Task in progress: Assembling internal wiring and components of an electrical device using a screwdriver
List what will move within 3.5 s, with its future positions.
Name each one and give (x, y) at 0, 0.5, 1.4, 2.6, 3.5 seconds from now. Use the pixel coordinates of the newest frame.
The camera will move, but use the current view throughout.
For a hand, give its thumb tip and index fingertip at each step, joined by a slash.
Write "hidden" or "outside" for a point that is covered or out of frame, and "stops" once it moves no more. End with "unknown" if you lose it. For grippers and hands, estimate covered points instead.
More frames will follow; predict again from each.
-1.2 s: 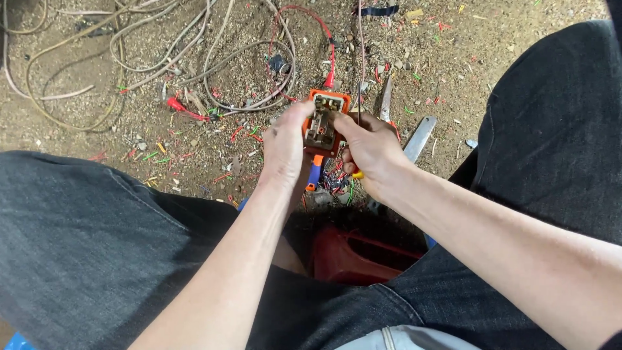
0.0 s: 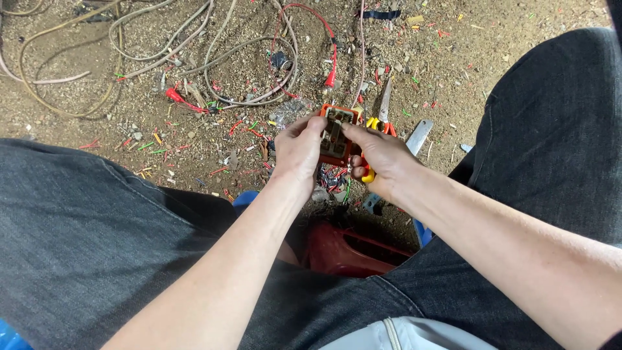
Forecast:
orange electrical socket box: (335, 134) (334, 132) (332, 121) (327, 119) (324, 112)
red and yellow screwdriver: (366, 170) (368, 169) (369, 158) (366, 157) (367, 154)
left hand: (326, 120)/(323, 115) (322, 112)/(319, 110) (304, 108)/(315, 94) (311, 106)/(315, 89) (310, 100)/(309, 84)
right hand: (341, 125)/(353, 135) (340, 125)/(351, 133) (339, 110)/(352, 120) (345, 122)/(345, 115) (346, 118)/(343, 107)

